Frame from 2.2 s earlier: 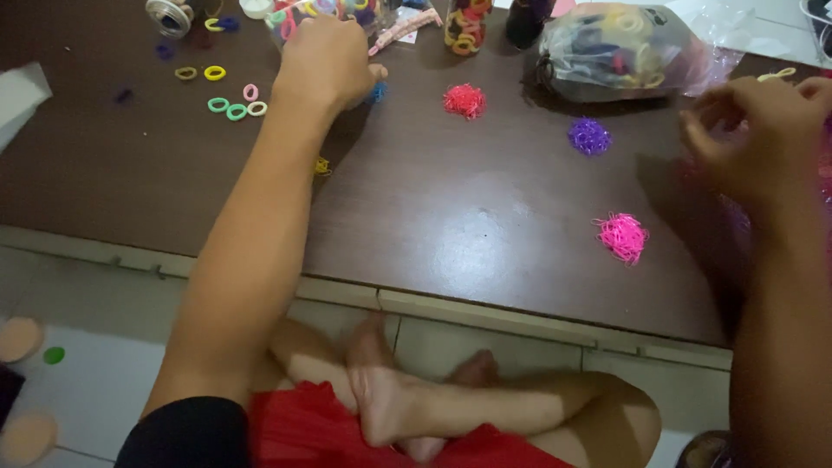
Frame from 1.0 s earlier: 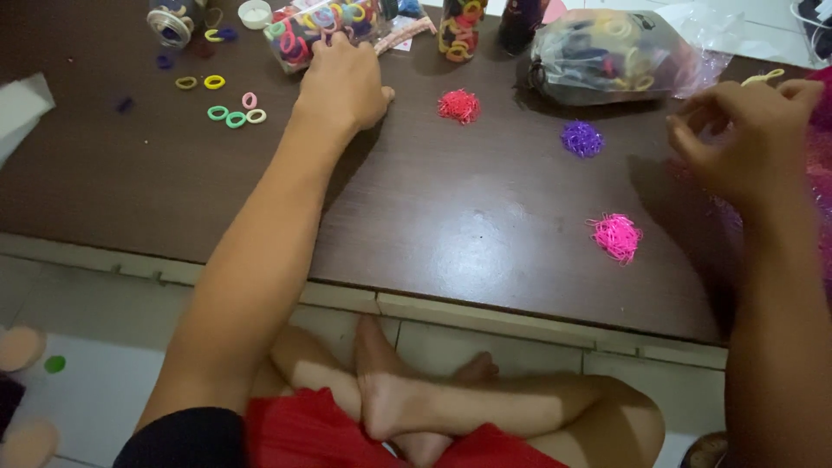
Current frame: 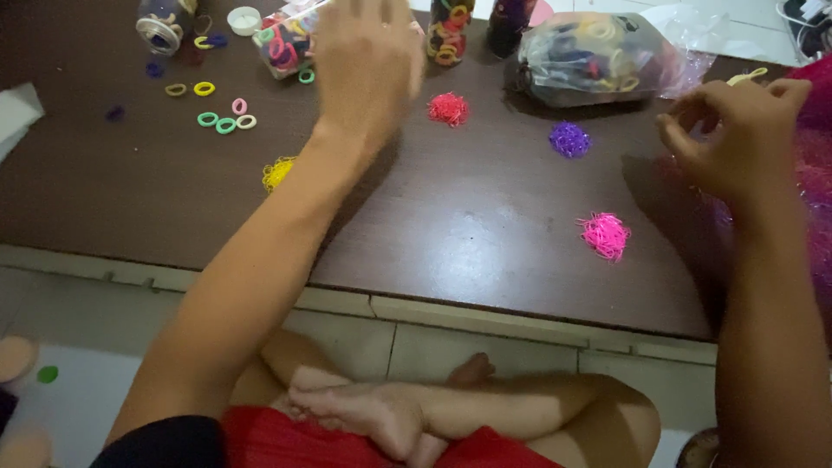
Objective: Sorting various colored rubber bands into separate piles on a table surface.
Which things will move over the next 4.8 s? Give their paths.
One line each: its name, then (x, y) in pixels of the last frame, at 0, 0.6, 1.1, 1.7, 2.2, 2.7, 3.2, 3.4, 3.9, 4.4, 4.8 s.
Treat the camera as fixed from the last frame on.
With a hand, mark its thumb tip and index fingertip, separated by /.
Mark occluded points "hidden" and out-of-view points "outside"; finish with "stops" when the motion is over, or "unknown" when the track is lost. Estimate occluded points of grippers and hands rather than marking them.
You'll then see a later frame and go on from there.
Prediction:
small red rubber band: hidden hidden hidden (615, 138) (545, 161) (455, 87) (454, 93) hidden hidden hidden hidden
left hand: (409, 23)/(400, 13) (516, 215)/(495, 209) (516, 214)/(493, 208) (530, 195)/(528, 170) (537, 164)/(530, 162) (450, 76)/(442, 74) (451, 82)/(441, 80) (478, 98)/(458, 63) (473, 110)/(470, 80) (514, 185)/(488, 175) (509, 195)/(489, 183)
right hand: (670, 114)/(681, 115) (708, 119)/(706, 118) (661, 140)/(664, 123) (619, 142)/(618, 128) (553, 158)/(554, 159) (599, 130)/(608, 110) (600, 131)/(608, 115) (603, 131)/(611, 119) (647, 110)/(650, 106) (692, 123)/(702, 114) (644, 145)/(651, 143)

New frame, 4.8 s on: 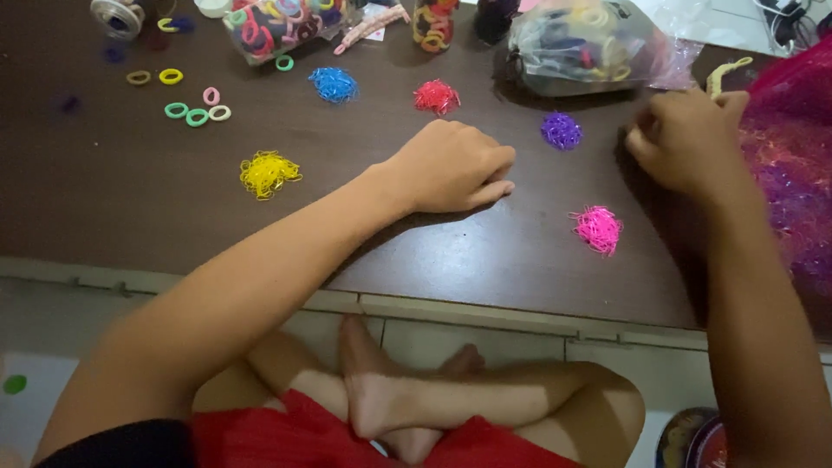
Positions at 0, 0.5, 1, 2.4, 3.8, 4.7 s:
right hand: (635, 134)/(642, 132) (739, 118)/(738, 110) (716, 139)/(709, 129) (693, 189)/(694, 186) (706, 121)/(702, 110) (691, 157)/(698, 149)

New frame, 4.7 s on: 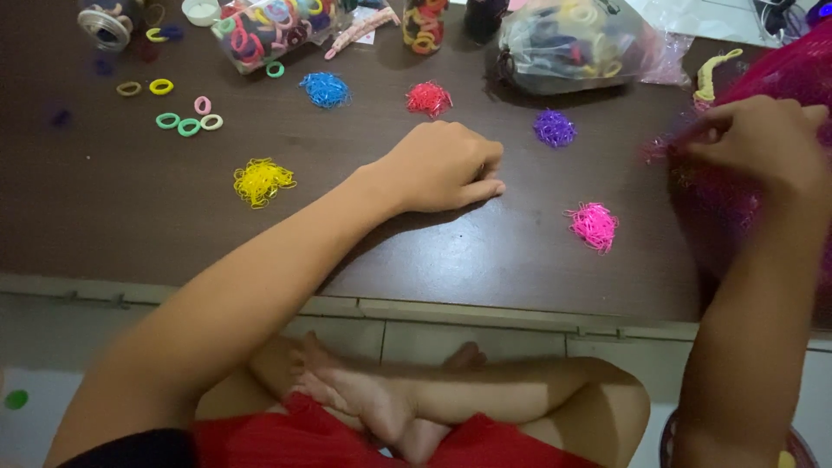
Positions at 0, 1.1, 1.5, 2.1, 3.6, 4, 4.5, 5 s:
right hand: (686, 149)/(693, 141) (648, 136)/(657, 135) (651, 140)/(655, 135) (661, 112)/(647, 110) (727, 130)/(686, 117) (667, 129)/(674, 119) (661, 127)/(664, 122) (661, 122)/(657, 119)

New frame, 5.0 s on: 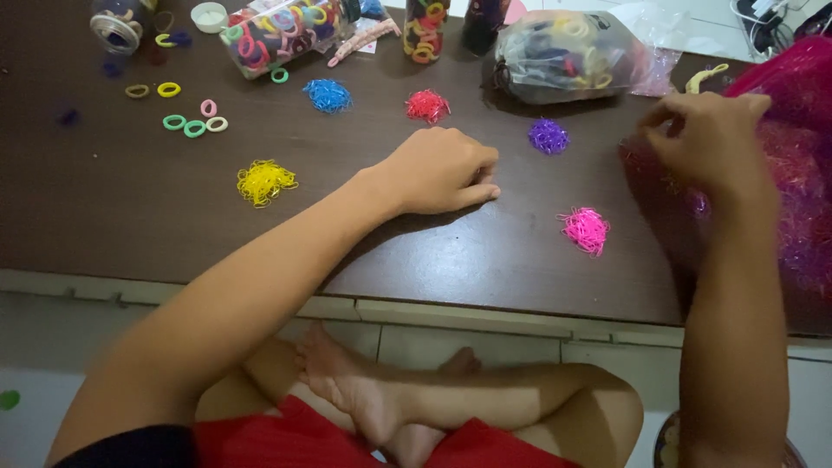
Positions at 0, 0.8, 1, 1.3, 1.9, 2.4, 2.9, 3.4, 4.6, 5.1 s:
small pink rubber band: hidden (636, 135) (633, 138) (624, 138) (626, 144) (623, 143) (603, 187) (595, 226) hidden hidden
right hand: (651, 131)/(647, 128) (645, 131)/(643, 125) (646, 134)/(646, 129) (639, 140)/(633, 134) (639, 139)/(639, 128) (635, 139)/(639, 130) (612, 201)/(612, 184) (607, 240)/(600, 215) (674, 117)/(647, 117) (686, 157)/(686, 152)

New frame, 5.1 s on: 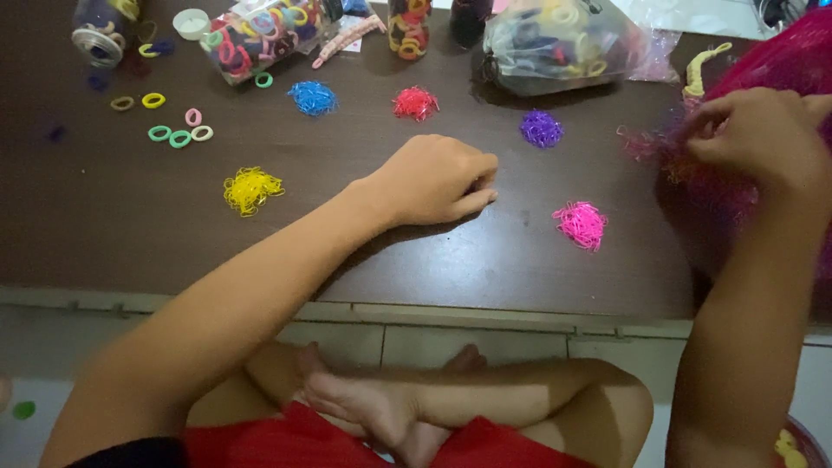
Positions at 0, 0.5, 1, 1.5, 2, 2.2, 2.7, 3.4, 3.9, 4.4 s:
small yellow rubber band: hidden hidden (602, 135) (519, 165) (515, 166) (482, 110) (207, 163) (226, 180) (232, 174) hidden
left hand: (486, 194)/(470, 189) (487, 196)/(472, 190) (502, 190)/(500, 161) (510, 169)/(503, 158) (506, 164)/(504, 158) (468, 108)/(470, 98) (194, 168)/(197, 157) (212, 187)/(215, 177) (217, 183)/(228, 166) (271, 213)/(265, 159)
right hand: (694, 141)/(694, 136) (672, 178)/(684, 167) (611, 130)/(607, 125) (527, 158)/(530, 160) (529, 160)/(531, 156) (578, 97)/(572, 116) (604, 103)/(598, 110) (599, 113)/(600, 114) (599, 120)/(600, 119) (600, 122)/(600, 124)

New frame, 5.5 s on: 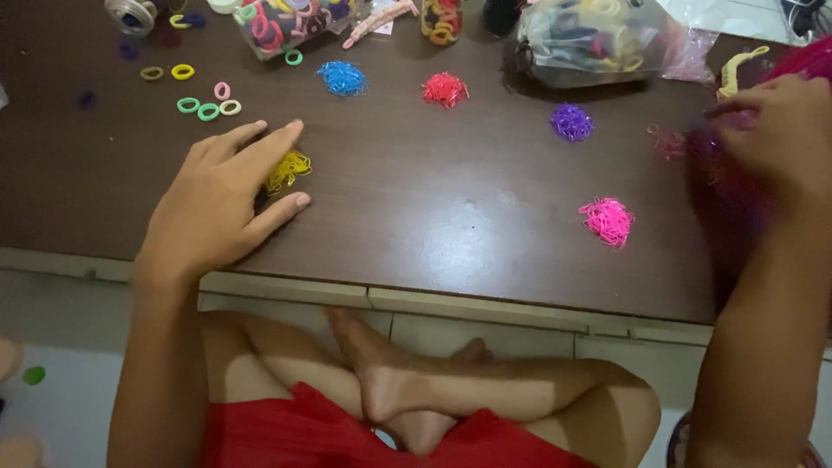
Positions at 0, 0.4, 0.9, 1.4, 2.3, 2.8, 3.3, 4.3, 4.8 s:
small blue rubber band: hidden hidden hidden (684, 108) (461, 80) (343, 64) (356, 66) hidden hidden
left hand: (301, 202)/(294, 127) (306, 198)/(277, 105) (308, 196)/(270, 99) (484, 135)/(501, 57) (447, 67)/(449, 55) (328, 59)/(317, 47) (352, 55)/(340, 37) (426, 63)/(415, 26) (512, 168)/(522, 148)
right hand: (727, 121)/(725, 111) (689, 129)/(690, 122) (702, 127)/(710, 117) (689, 108)/(684, 106) (600, 116)/(600, 102) (610, 122)/(614, 115) (624, 116)/(627, 112) (737, 118)/(721, 102) (650, 132)/(651, 120)

